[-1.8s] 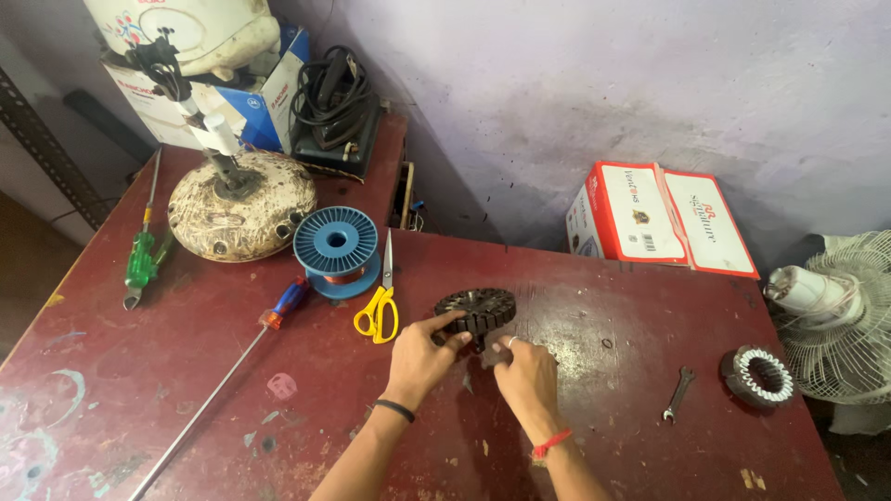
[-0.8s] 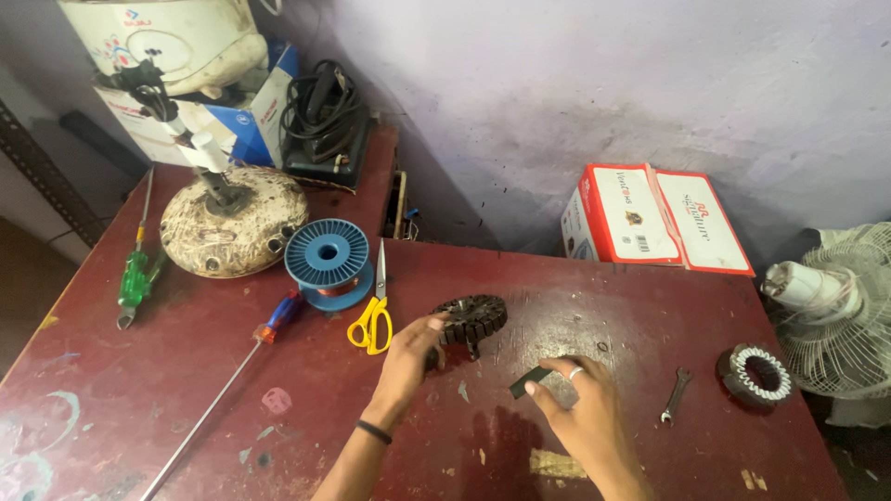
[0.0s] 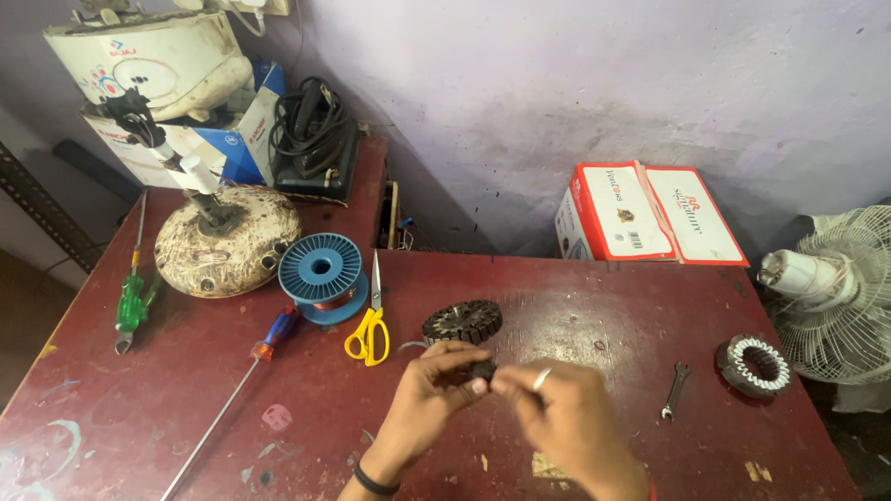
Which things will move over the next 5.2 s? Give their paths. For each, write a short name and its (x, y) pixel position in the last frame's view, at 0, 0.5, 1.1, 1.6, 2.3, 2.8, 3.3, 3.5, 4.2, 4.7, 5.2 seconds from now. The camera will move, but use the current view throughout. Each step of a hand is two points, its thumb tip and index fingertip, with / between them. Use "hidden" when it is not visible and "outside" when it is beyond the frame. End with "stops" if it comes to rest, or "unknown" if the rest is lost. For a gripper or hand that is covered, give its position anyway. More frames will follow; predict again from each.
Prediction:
dark ball of wound wire: (480, 372) (478, 364) (481, 366) (472, 360) (494, 394) (478, 365) (477, 354) (475, 395) (473, 427) (452, 382) (451, 452)
left hand: (486, 387)/(491, 353) (476, 376)/(480, 348) (479, 380)/(481, 351) (471, 369)/(469, 345) (488, 400)/(492, 377) (478, 375)/(476, 348) (474, 369)/(471, 337) (472, 403)/(482, 373) (459, 434)/(476, 408) (449, 394)/(459, 365) (443, 459)/(462, 434)
right hand: (504, 384)/(499, 374) (494, 395)/(494, 387) (508, 384)/(506, 380) (485, 395)/(485, 395) (505, 383)/(511, 376) (486, 409)/(488, 403) (466, 416)/(470, 416) (492, 381)/(501, 386) (492, 390)/(495, 394) (463, 426)/(460, 422) (480, 396)/(477, 402)

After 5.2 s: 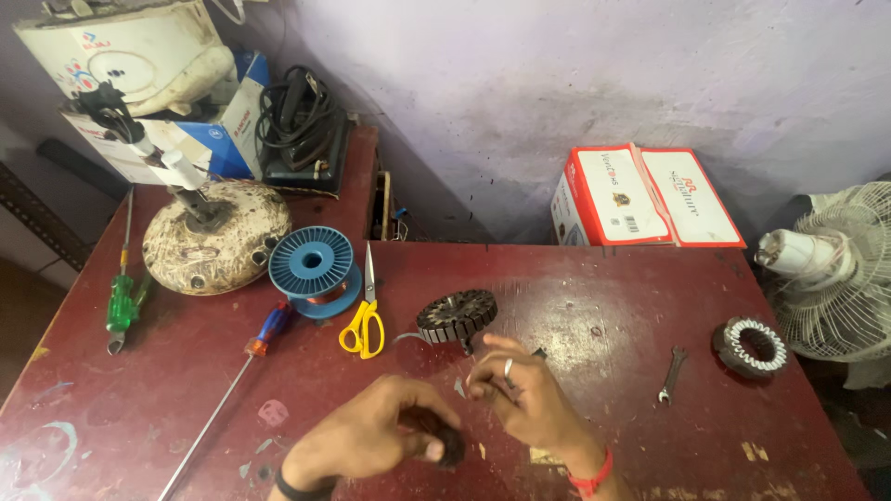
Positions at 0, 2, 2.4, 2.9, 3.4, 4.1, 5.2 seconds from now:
dark ball of wound wire: (447, 445) hidden (447, 327) (487, 361) (485, 348) (506, 390) (467, 355)
left hand: (438, 453)/(457, 427) outside (439, 342)/(437, 304) (481, 370)/(487, 337) (485, 370)/(483, 329) (499, 405)/(504, 367) (460, 371)/(465, 341)
right hand: (476, 387)/(473, 394) (489, 386)/(490, 373) (459, 364)/(474, 301) (508, 330)/(508, 323) (491, 344)/(476, 343) (521, 335)/(522, 328) (461, 367)/(453, 379)

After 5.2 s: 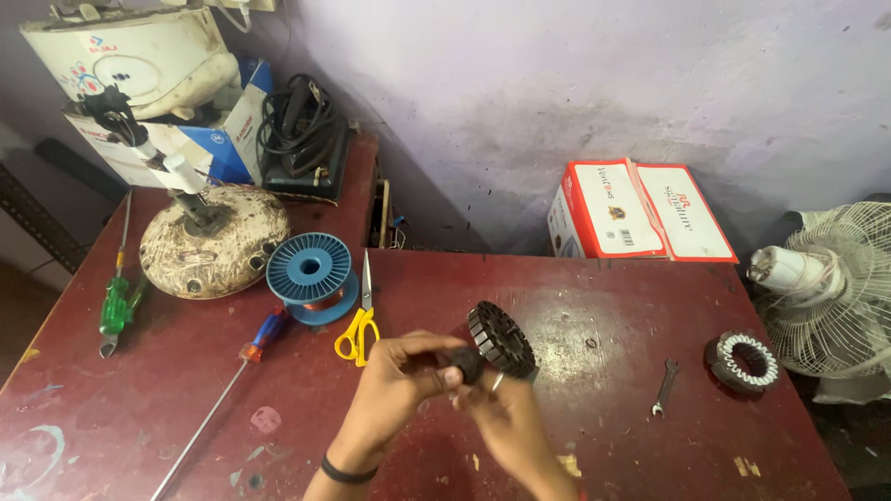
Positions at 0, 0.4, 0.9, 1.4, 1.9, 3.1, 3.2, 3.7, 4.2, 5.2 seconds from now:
dark slotted fan stator with shaft: (501, 340) (501, 340) (501, 340) (501, 340) (466, 323) (456, 322) (457, 322) (454, 325) stops
dark ball of wound wire: (464, 365) (447, 344) (401, 325) (410, 332) (456, 380) (430, 375) (431, 377) (430, 377) (435, 372) (426, 370)
left hand: (457, 381)/(462, 351) (446, 352)/(444, 328) (395, 330)/(401, 313) (403, 338)/(412, 318) (455, 384)/(463, 323) (432, 382)/(441, 329) (432, 383)/(441, 330) (431, 385)/(440, 328) (434, 382)/(446, 328) (426, 380)/(439, 330)
right hand: (458, 378)/(449, 389) (438, 402)/(439, 380) (445, 393)/(447, 378) (451, 386)/(449, 372) (465, 389)/(477, 354) (487, 387)/(493, 394) (476, 414)/(481, 422) (462, 352)/(454, 353) (489, 321)/(483, 317) (490, 361)/(498, 357)

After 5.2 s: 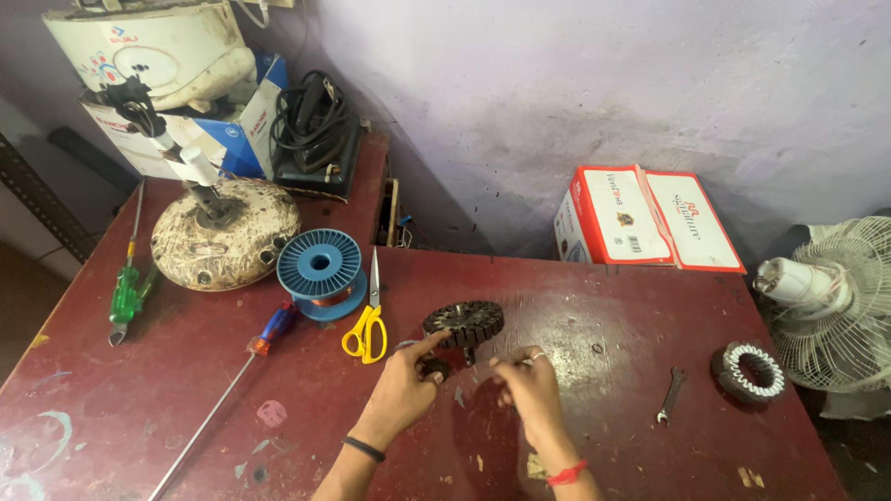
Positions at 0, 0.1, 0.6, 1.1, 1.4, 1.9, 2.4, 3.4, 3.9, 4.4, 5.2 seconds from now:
right hand: (497, 363)/(506, 359) (483, 369)/(493, 358) (505, 331)/(513, 345) (524, 363)/(539, 352) (463, 363)/(468, 354) (508, 330)/(500, 327) (502, 384)/(505, 375) (509, 359)/(503, 366) (487, 355)/(502, 329) (472, 352)/(463, 358) (513, 294)/(508, 302)

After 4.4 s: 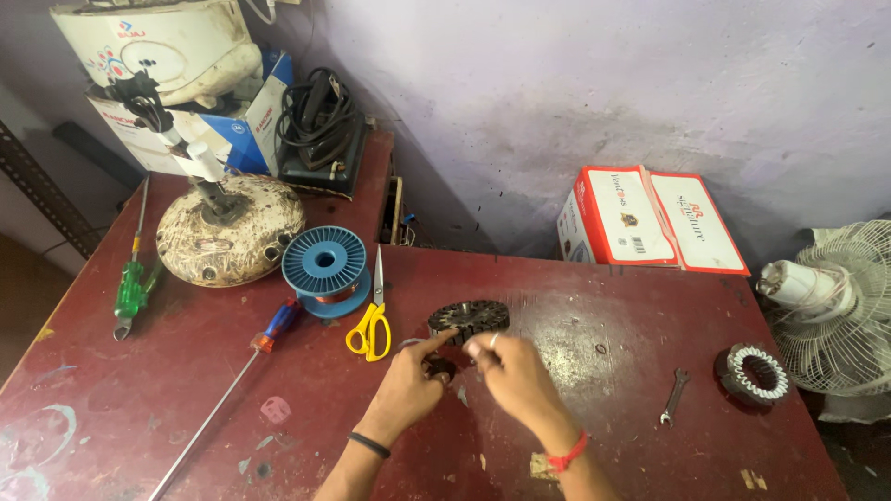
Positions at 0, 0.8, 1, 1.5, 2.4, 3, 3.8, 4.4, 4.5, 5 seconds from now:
dark slotted fan stator with shaft: (469, 320) (466, 320) (467, 318) (466, 318) (468, 320) (466, 319) (468, 320) (490, 317) stops
dark ball of wound wire: (439, 369) (437, 367) (440, 367) (439, 367) (440, 366) (438, 365) (439, 367) (240, 306) (138, 320) (423, 341)
left hand: (444, 377)/(456, 329) (440, 377)/(454, 329) (444, 375)/(458, 328) (440, 376)/(454, 327) (441, 375)/(453, 328) (443, 371)/(456, 325) (445, 376)/(452, 331) (247, 325)/(228, 287) (151, 345)/(122, 318) (425, 363)/(423, 327)
right hand: (476, 351)/(468, 356) (519, 293)/(514, 301) (497, 355)/(499, 351) (502, 393)/(511, 401) (470, 384)/(477, 389) (491, 362)/(487, 375) (491, 402)/(497, 406) (742, 404)/(726, 407) (788, 405)/(775, 423) (531, 382)/(543, 326)

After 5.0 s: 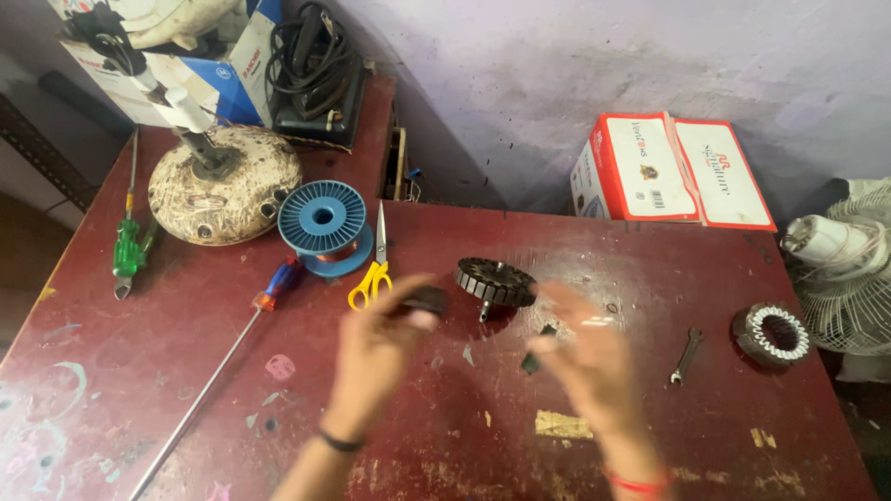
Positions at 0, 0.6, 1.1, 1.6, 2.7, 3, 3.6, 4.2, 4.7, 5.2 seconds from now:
dark ball of wound wire: (425, 302) (494, 357) (482, 328) (483, 373) (473, 381) (480, 331) (499, 314) (428, 270) (331, 235) (471, 277)
left hand: (427, 325)/(425, 288) (487, 364)/(499, 330) (476, 358)/(487, 319) (469, 380)/(484, 343) (449, 399)/(484, 344) (469, 347)/(491, 307) (492, 331)/(502, 291) (428, 280)/(422, 248) (340, 247)/(324, 219) (471, 294)/(460, 257)
right hand: (538, 345)/(553, 287) (523, 327)/(508, 327) (506, 367)/(489, 364) (517, 349)/(495, 345) (571, 344)/(572, 345) (549, 368)/(553, 291) (491, 356)/(487, 302) (454, 429)/(444, 419) (706, 324)/(719, 322) (507, 345)/(531, 284)

